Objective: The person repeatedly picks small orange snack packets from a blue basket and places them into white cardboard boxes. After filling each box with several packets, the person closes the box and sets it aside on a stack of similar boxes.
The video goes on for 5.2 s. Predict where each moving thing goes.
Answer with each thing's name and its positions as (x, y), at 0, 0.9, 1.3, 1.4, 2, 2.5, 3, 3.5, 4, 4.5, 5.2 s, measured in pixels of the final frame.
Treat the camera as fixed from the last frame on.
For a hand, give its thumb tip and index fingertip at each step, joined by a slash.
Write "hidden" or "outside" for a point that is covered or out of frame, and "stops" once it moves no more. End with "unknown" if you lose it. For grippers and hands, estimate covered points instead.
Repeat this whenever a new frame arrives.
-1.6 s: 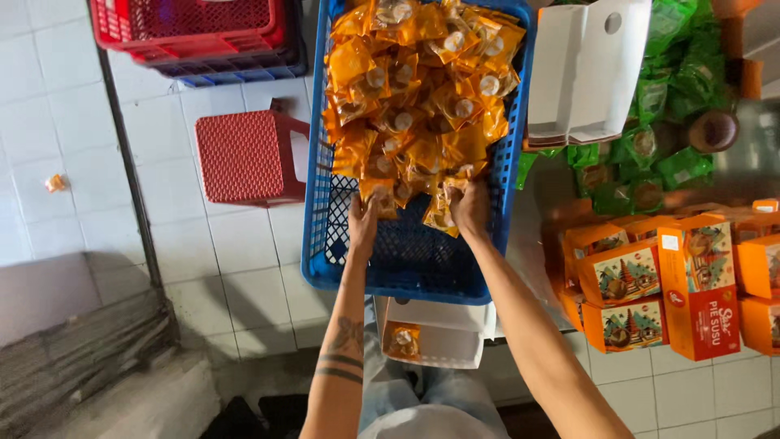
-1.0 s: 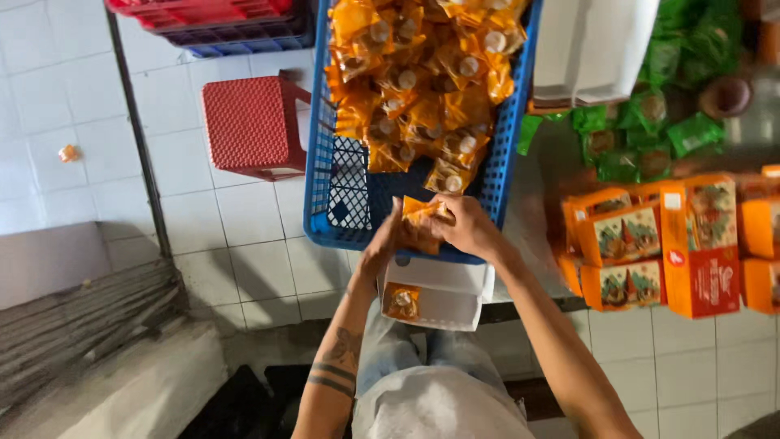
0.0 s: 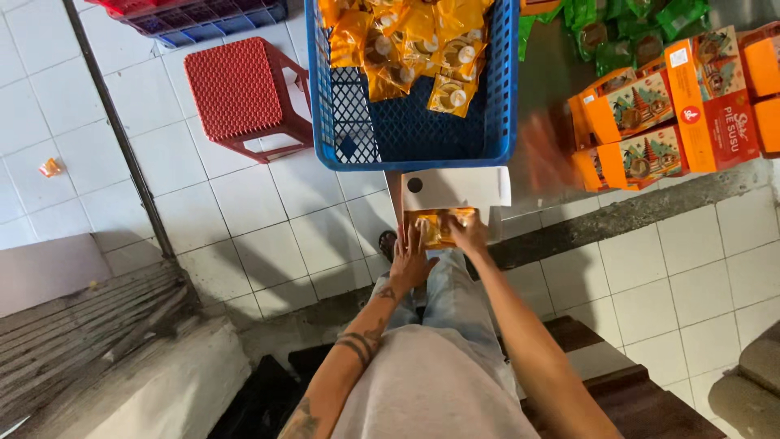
bunch of orange snack packets: hidden (449, 90) (447, 102) (441, 106) (366, 176) (426, 222) (448, 259) (488, 227) (482, 220) hidden hidden
left hand: (447, 259)/(429, 215) (460, 102)/(435, 81) (459, 109)/(446, 113) (458, 117)/(442, 115) (370, 185)/(381, 167) (392, 203)/(447, 209) (431, 233)/(470, 241) (436, 210)/(412, 194) (402, 212)/(400, 187) (402, 222)/(421, 203) (442, 225)/(437, 190)
right hand: (440, 214)/(460, 211) (464, 63)/(481, 63) (458, 59)/(469, 58) (460, 56)/(469, 60) (459, 65)/(466, 70) (445, 207)/(433, 199) (449, 302)/(446, 234) (483, 228)/(491, 241) (494, 230)/(519, 206) (492, 216)/(483, 190) (462, 207)/(471, 180)

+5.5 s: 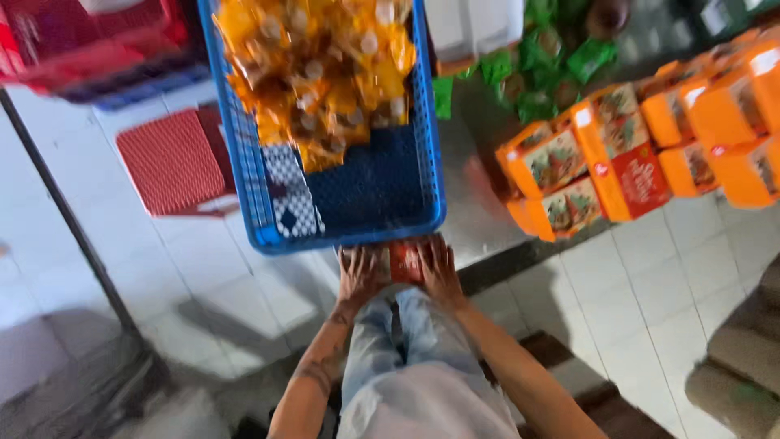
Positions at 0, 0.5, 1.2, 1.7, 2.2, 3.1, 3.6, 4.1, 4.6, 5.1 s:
orange Pie Susu cardboard box: (395, 262) (541, 203) (585, 184) stops
orange Pie Susu cardboard box: (475, 29) (475, 29) (475, 29) (475, 29) outside (427, 177) (404, 282) (405, 272) stops
left hand: (396, 282)/(383, 254) (390, 287)/(359, 258) (356, 275)/(329, 252) (367, 226)/(353, 209) (363, 229)/(351, 215) (360, 227)/(360, 221) (318, 294)/(314, 276) (276, 363)/(257, 351) (300, 246)/(280, 228) (306, 117)/(269, 90)
right hand: (415, 269)/(414, 242) (528, 250)/(564, 219) (463, 266)/(468, 251) (443, 47)/(442, 43) (441, 10)/(441, 29) (463, 242)/(444, 240) (433, 293)/(431, 295) (423, 317)/(422, 294) (353, 226)/(353, 219) (311, 134)/(318, 142)

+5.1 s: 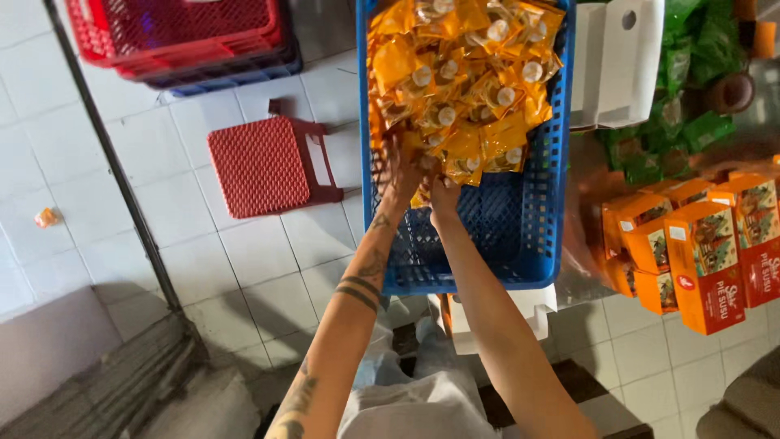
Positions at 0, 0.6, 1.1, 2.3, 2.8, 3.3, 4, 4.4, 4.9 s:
orange Pie Susu cardboard box: (497, 317) (497, 317) (497, 317) (497, 317) (492, 289) (515, 311) stops
bunch of orange snack packets: (424, 185) (432, 190) (429, 194) (603, 350) (506, 328) (479, 327) stops
bunch of orange snack packets: hidden hidden hidden hidden hidden hidden (410, 83) (434, 78) (486, 217)
left hand: (429, 152)/(398, 122) (404, 175)/(394, 152) (414, 195)/(403, 183) (538, 326)/(541, 308) (480, 319)/(442, 311) (462, 304)/(458, 289) (416, 113)/(397, 31) (435, 123)/(423, 56) (438, 217)/(458, 210)
right hand: (427, 167)/(429, 173) (455, 191)/(455, 194) (470, 208)/(466, 205) (636, 371)/(633, 327) (486, 325)/(506, 303) (490, 315)/(510, 304) (416, 60)/(438, 74) (444, 81)/(456, 78) (516, 209)/(519, 210)

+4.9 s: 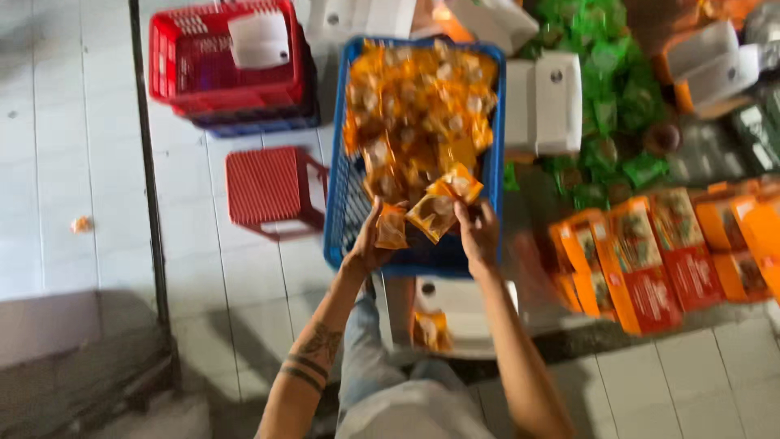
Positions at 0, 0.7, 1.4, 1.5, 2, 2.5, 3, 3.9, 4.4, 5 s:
bunch of orange snack packets: (427, 210) (446, 359) (451, 387) (451, 388) (448, 392) (482, 344) (461, 336) stops
bunch of orange snack packets: hidden hidden hidden hidden hidden hidden hidden (391, 182) (393, 176) (423, 265)
left hand: (384, 204)/(409, 210) (429, 346)/(453, 328) (444, 364)/(465, 356) (443, 362)/(461, 351) (431, 356)/(443, 351) (437, 344)/(411, 328) (429, 345)/(421, 326) (392, 189)/(370, 172) (385, 198)/(388, 198) (419, 283)/(418, 260)
right hand: (457, 210)/(462, 214) (495, 318)/(495, 326) (433, 424)/(441, 370) (431, 430)/(443, 373) (456, 401)/(465, 351) (471, 330)/(484, 332) (451, 330)/(474, 314) (391, 172)/(401, 127) (401, 159)/(411, 150) (445, 289)/(447, 259)

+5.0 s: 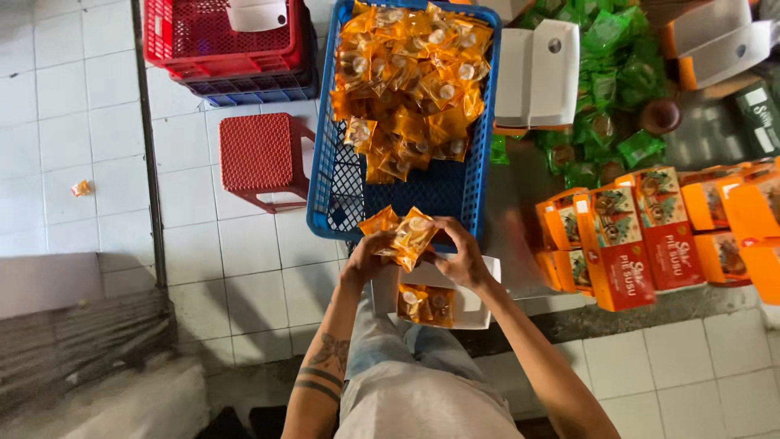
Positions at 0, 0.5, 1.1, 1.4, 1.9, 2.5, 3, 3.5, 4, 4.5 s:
bunch of orange snack packets: (402, 235) (376, 180) (401, 232) (421, 255) (430, 312) (462, 309) (465, 310) (468, 312) (466, 311) (468, 305)
left hand: (399, 253)/(399, 231) (373, 180)/(374, 182) (394, 233)/(386, 215) (401, 254)/(413, 240) (406, 299)/(403, 281) (417, 304)/(401, 287) (422, 337)/(430, 308) (415, 333)/(431, 311) (418, 338)/(425, 298) (419, 302)/(406, 270)
right hand: (422, 259)/(425, 229) (423, 189)/(421, 177) (427, 244)/(440, 240) (430, 260)/(444, 260) (423, 327)/(430, 322) (452, 306)/(475, 295) (445, 332)/(444, 300) (423, 331)/(432, 294) (420, 338)/(431, 299) (464, 295)/(497, 279)

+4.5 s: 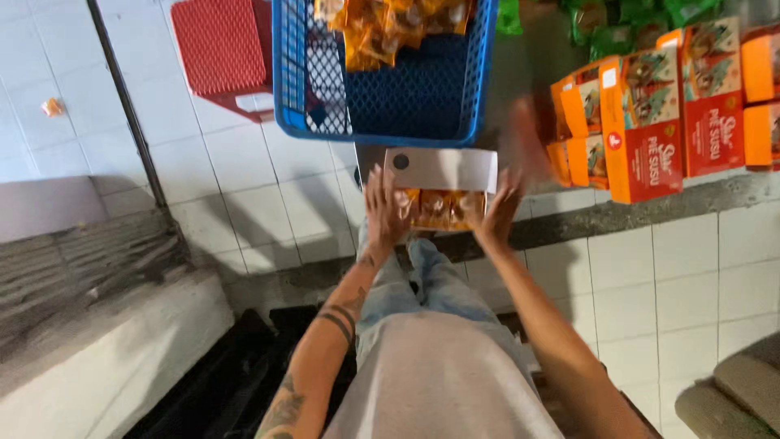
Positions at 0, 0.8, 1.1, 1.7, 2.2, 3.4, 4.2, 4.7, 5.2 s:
orange Pie Susu cardboard box: (440, 189) (434, 188) (429, 193) (421, 181) (421, 174) (657, 87) stops
left hand: (413, 206)/(396, 172) (382, 198)/(387, 163) (376, 202)/(394, 187) (417, 200)/(418, 163) (422, 197)/(422, 154) (446, 178)/(399, 149) (458, 143)/(416, 120) (457, 141)/(418, 121) (454, 154)/(424, 127)
right hand: (462, 196)/(499, 175) (488, 193)/(482, 154) (496, 210)/(474, 182) (426, 202)/(448, 158) (440, 184)/(451, 154) (610, 100)/(617, 56) outside outside outside

